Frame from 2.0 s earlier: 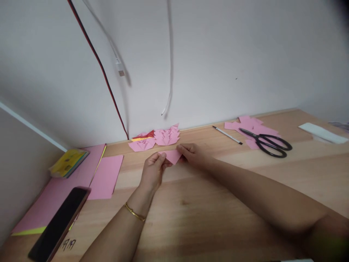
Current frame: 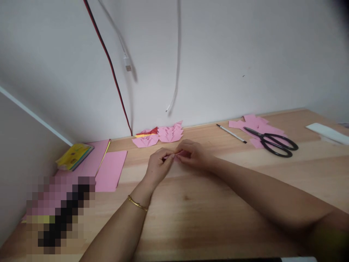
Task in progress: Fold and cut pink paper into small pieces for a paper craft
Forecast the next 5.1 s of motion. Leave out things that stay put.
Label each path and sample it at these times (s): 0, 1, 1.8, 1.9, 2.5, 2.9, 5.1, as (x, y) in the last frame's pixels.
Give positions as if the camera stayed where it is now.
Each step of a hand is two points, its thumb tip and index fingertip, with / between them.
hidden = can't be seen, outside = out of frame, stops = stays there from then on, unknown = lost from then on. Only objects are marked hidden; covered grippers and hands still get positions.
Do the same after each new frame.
small folded pink paper triangle: (177, 156) (174, 155) (173, 152) (174, 154) (174, 153) (176, 157) (169, 151)
left hand: (174, 155)/(178, 155) (168, 153)/(169, 156) (163, 147)/(163, 154) (166, 148)/(165, 155) (176, 156)/(175, 155) (174, 155)/(174, 157) unknown
right hand: (179, 156)/(178, 155) (181, 150)/(181, 152) (181, 148)/(181, 150) (180, 150)/(179, 149) (178, 154)/(179, 155) (180, 155)/(180, 157) (177, 153)/(179, 155)

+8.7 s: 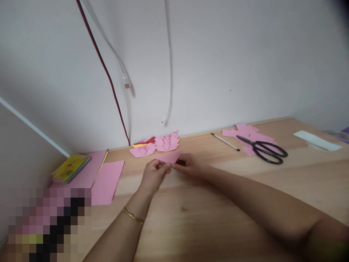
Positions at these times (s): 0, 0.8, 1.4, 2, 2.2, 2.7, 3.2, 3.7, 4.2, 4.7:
small folded pink paper triangle: (169, 157) (171, 158) (170, 164) (170, 164) (170, 162) (167, 160) stops
left hand: (170, 163)/(168, 167) (161, 157)/(164, 158) (167, 163)/(167, 159) (164, 166)/(163, 168) (158, 164)/(157, 165) (173, 166)/(171, 168) (171, 164)/(169, 169) (171, 164)/(170, 168) (171, 164)/(167, 170) (164, 159)/(164, 161)
right hand: (172, 166)/(171, 168) (172, 166)/(169, 165) (175, 160)/(175, 161) (175, 160)/(176, 162) (177, 155)/(178, 158) (175, 158)/(176, 158) (176, 155)/(179, 159) (173, 163)/(173, 162) (177, 153)/(180, 157) (173, 167)/(176, 168)

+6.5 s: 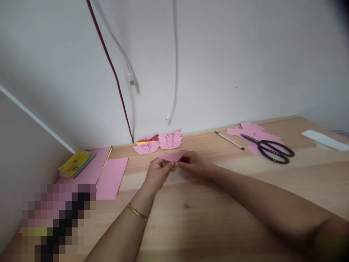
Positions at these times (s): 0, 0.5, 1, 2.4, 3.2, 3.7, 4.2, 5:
left hand: (175, 162)/(175, 163) (161, 154)/(161, 156) (176, 162)/(175, 165) (175, 163)/(175, 166) (176, 163)/(175, 166) (173, 161)/(171, 164) (173, 161)/(172, 162) (168, 156)/(167, 158)

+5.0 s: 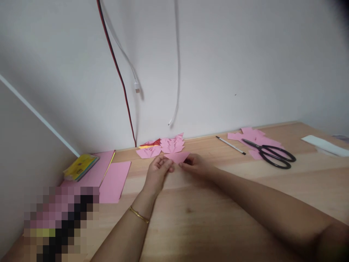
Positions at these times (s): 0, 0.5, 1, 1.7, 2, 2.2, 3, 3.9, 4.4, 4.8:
small folded pink paper triangle: (178, 157) (178, 160) (177, 160) (172, 161) (174, 162) (174, 162) (174, 164) (177, 166) (175, 164) (175, 162)
left hand: (171, 160)/(170, 161) (177, 166)/(175, 169) (165, 158)/(163, 161) (173, 164)/(172, 165) (169, 159)/(168, 167) (169, 159)/(169, 166) (174, 163)/(174, 164) (178, 168)/(182, 164) (162, 162)/(163, 163) (178, 165)/(176, 166)
right hand: (179, 165)/(178, 166) (179, 169)/(179, 170) (180, 168)/(182, 171) (180, 161)/(182, 163) (179, 162)/(182, 165) (180, 161)/(180, 162) (179, 163)/(181, 164) (179, 167)/(181, 169) (182, 160)/(184, 162) (181, 159)/(183, 161)

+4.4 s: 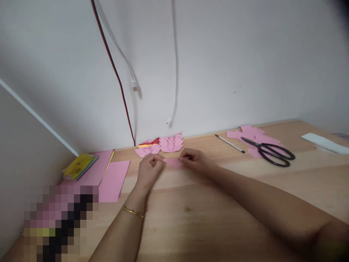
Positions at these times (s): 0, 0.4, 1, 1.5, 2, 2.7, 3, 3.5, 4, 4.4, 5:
small folded pink paper triangle: (173, 162) (173, 160) (181, 164) (181, 163) (172, 160) (173, 157) (174, 158) (174, 161) (176, 160) (177, 167) (176, 161)
left hand: (161, 161)/(161, 162) (176, 163)/(174, 165) (179, 165)/(178, 169) (179, 167)/(176, 171) (177, 165)/(175, 166) (176, 164)/(175, 168) (176, 164)/(174, 163) (170, 160)/(169, 163) (167, 157)/(167, 152) (170, 167)/(172, 168) (169, 159)/(170, 158)
right hand: (180, 159)/(182, 161) (180, 158)/(181, 159) (177, 161)/(185, 166) (182, 151)/(182, 156) (179, 162)/(180, 163) (178, 161)/(178, 161) (178, 162)/(178, 163) (180, 157)/(182, 159) (181, 155)/(183, 158) (179, 162)/(181, 164) (181, 156)/(183, 158)

